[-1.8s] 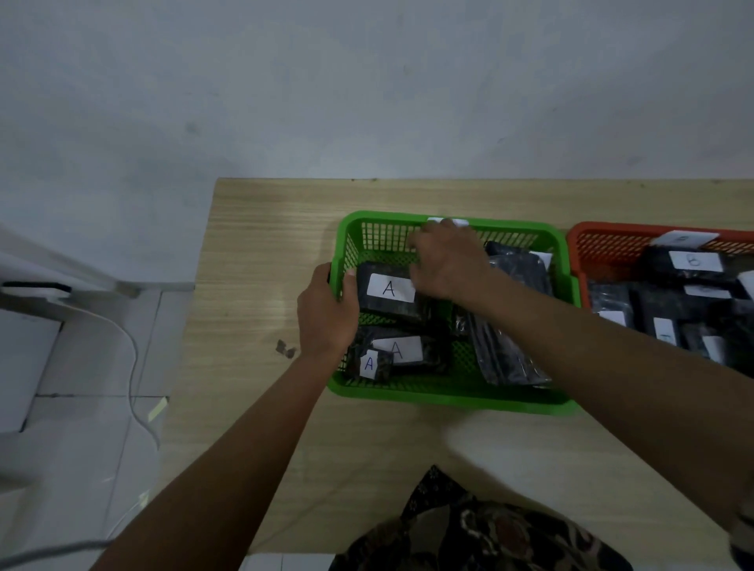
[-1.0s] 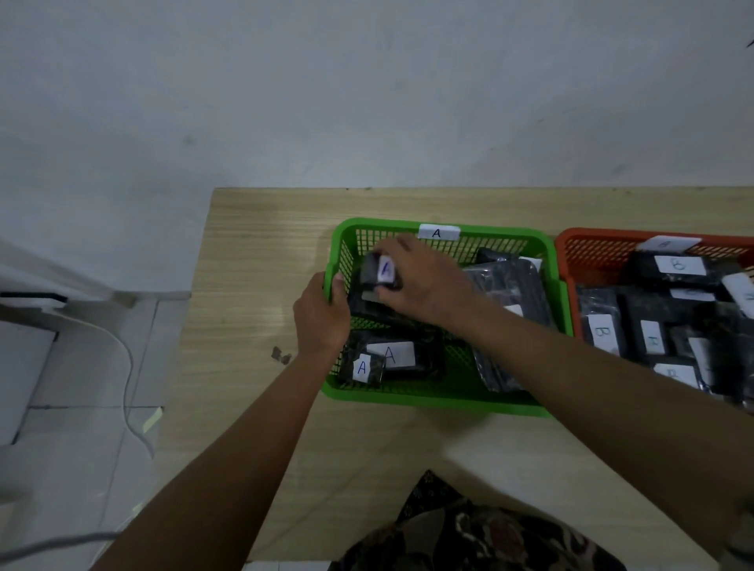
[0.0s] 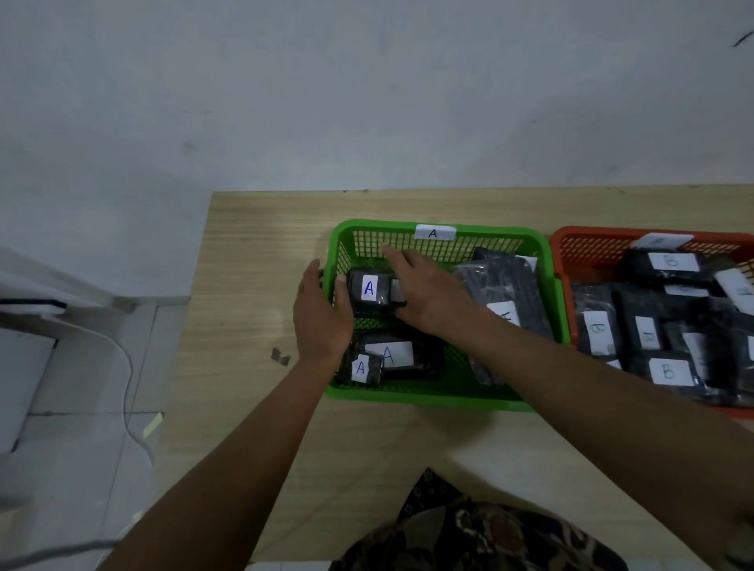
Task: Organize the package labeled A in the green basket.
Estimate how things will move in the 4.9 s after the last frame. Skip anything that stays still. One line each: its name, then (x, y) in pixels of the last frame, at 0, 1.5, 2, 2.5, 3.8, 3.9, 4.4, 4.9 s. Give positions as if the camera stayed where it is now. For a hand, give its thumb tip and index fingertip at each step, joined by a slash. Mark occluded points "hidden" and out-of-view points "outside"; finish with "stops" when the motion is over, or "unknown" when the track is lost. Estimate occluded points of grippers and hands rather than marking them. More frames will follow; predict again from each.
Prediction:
large flat black package labeled A: (503, 313) (464, 303) (468, 309) (458, 288) (481, 304) (476, 314) (454, 335) (431, 338)
long narrow black package labeled A: hidden (487, 359) (489, 375) stops
small slim black package covered by wide A label: (525, 264) (525, 264) (514, 290) (498, 303) hidden hidden hidden hidden
left hand: (339, 276)/(320, 263) (421, 284)/(418, 265) (429, 288)/(427, 281) (414, 265)/(419, 256) (425, 317)/(411, 296) (397, 320)/(395, 304) (379, 374)/(374, 346) (344, 320)/(333, 283)
right hand: (399, 308)/(387, 242) (506, 368)/(481, 334) (521, 305)/(512, 258) (492, 303)/(488, 263) (507, 285)/(523, 243) (503, 292)/(511, 254) (483, 319)/(496, 287) (460, 328)/(484, 311)

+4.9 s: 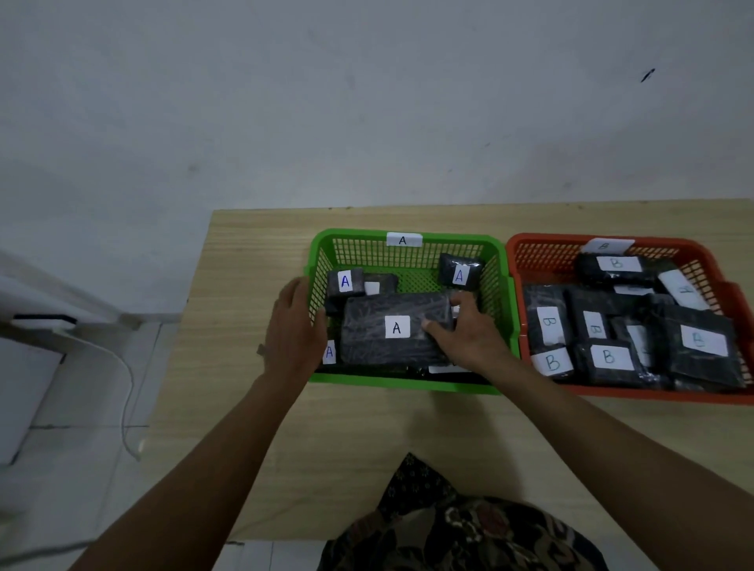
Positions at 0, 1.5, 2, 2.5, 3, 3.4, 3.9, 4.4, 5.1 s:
large flat black package labeled A: (397, 328) (398, 334) (398, 334) (398, 334) (398, 334) (401, 305) (355, 287) (384, 288) (338, 283)
long narrow black package labeled A: (449, 370) (449, 370) (449, 370) (449, 370) (449, 370) (449, 370) (449, 370) (446, 370) (401, 265)
small black package with thin blue A label: (459, 272) (452, 279) (413, 282) stops
small shiny black square package labeled A: (462, 299) (462, 299) (462, 299) (463, 305) (450, 278) (455, 277) (373, 356) stops
left hand: (318, 310)/(309, 278) (398, 234)/(391, 213) (400, 235)/(398, 234) (398, 238)/(394, 231) (434, 313)/(427, 261) (419, 335)/(415, 266) (379, 299)/(344, 238) (411, 302)/(372, 243) (367, 288)/(324, 240)
right hand: (422, 319)/(444, 305) (462, 280)/(457, 258) (426, 269)/(415, 253) (464, 314)/(455, 299) (451, 284)/(447, 273) (451, 278)/(457, 273) (379, 346)/(377, 339) (449, 375)/(449, 354) (395, 263)/(408, 267)

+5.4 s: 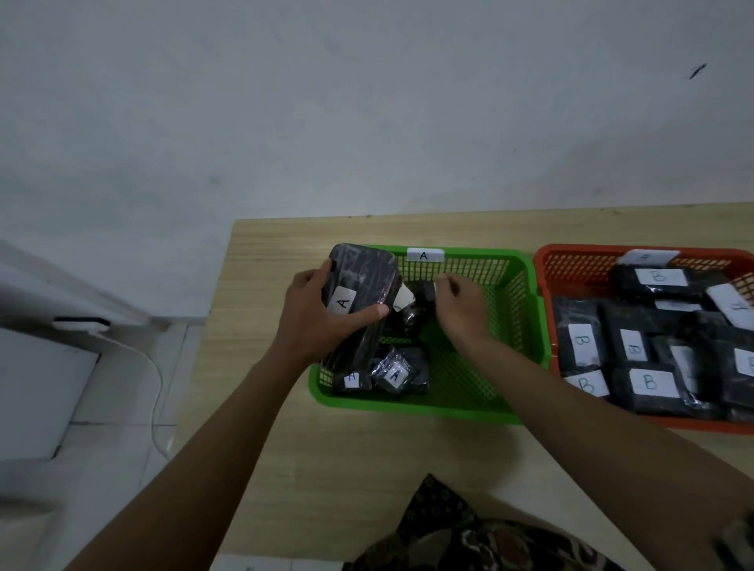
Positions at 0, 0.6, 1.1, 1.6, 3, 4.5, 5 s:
large flat black package labeled A: (353, 304) (444, 317) (491, 352) (493, 354) (478, 343) stops
long narrow black package labeled A: (402, 295) (402, 295) (402, 295) (402, 295) (402, 295) (413, 323) (414, 322)
small slim black package covered by wide A label: (413, 316) (534, 274) (560, 275) (510, 288) (469, 286) (481, 288) (481, 288)
left hand: (384, 308)/(342, 263) (484, 323)/(425, 272) (538, 343)/(453, 305) (491, 334)/(453, 309) (409, 253)/(402, 239) (327, 290)/(334, 301) (328, 287)/(339, 294)
right hand: (440, 276)/(431, 292) (524, 270)/(526, 285) (548, 284)/(568, 274) (515, 298)/(521, 276) (458, 276)/(460, 280) (408, 337)/(426, 298) (373, 329)/(352, 288)

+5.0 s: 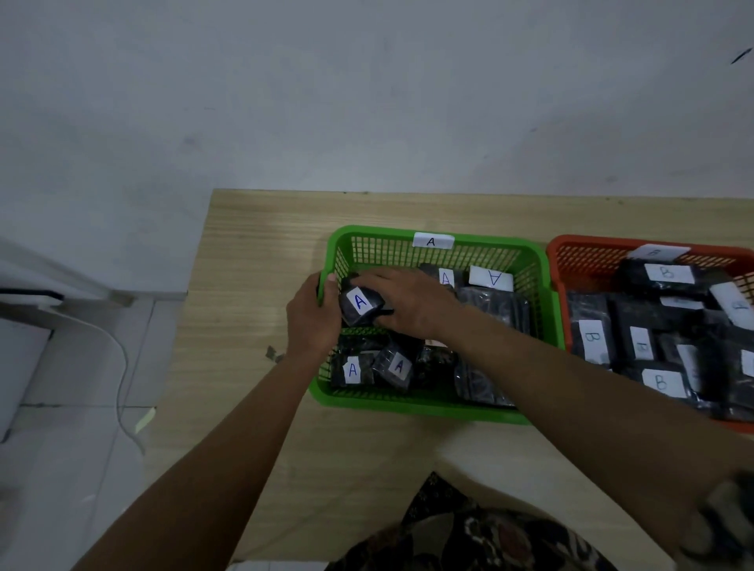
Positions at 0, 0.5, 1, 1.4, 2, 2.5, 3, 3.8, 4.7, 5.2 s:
small black cube package with bold blue A label: (360, 304) (443, 257) (444, 261) (439, 265) (364, 312) stops
medium black rectangular package labeled A: (389, 303) (388, 300) (385, 282) stops
small shiny black square package labeled A: (396, 366) (396, 366) (396, 366) (396, 366) (396, 366) (396, 366) (396, 366) (397, 374) (387, 371) (482, 346)
left hand: (329, 275)/(340, 282) (388, 334)/(398, 268) (384, 306)/(395, 253) (387, 311)/(398, 254) (332, 265)/(338, 270) (331, 265)/(337, 278) (330, 268)/(334, 285) (330, 269)/(332, 285) (331, 268)/(331, 276) (330, 270)/(332, 278)
right hand: (377, 322)/(354, 275) (437, 279)/(455, 248) (439, 285)/(454, 250) (438, 288)/(450, 250) (371, 333)/(371, 294) (384, 317)/(394, 284) (426, 386)/(419, 303) (402, 370)/(400, 350) (398, 369)/(398, 355) (475, 332)/(474, 338)

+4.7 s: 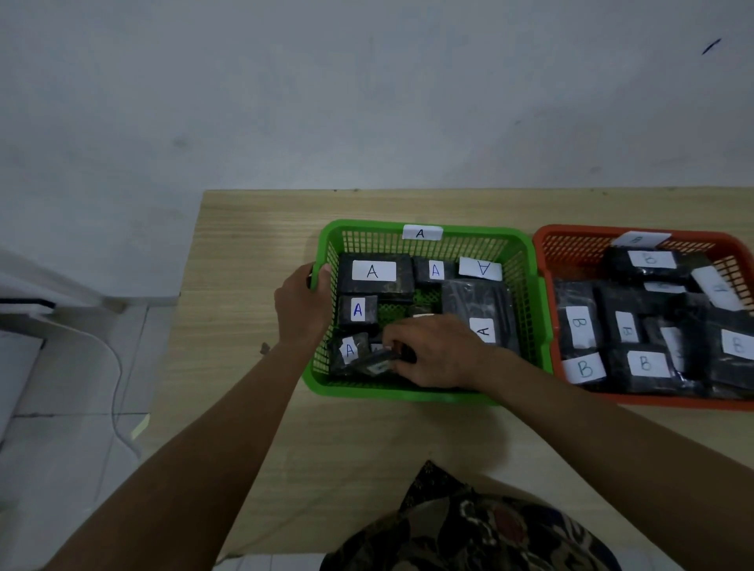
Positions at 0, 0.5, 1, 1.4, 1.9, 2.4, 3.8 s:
long narrow black package labeled A: (423, 330) (423, 330) (423, 340) (426, 341) (395, 333) (429, 331) (429, 331)
small shiny black square package labeled A: (379, 361) (471, 333) (473, 339) (475, 344) (426, 323) (447, 307) (388, 364)
left hand: (322, 262)/(322, 271) (320, 264)/(323, 272) (320, 270)/(324, 280) (320, 272)/(323, 280) (362, 305)/(351, 267) (419, 373)/(404, 338) (348, 355)/(363, 324)
right hand: (390, 358)/(389, 345) (465, 320)/(464, 327) (409, 380)/(407, 309) (468, 355)/(458, 315) (422, 327)/(412, 297) (438, 312)/(432, 290) (405, 370)/(379, 339)

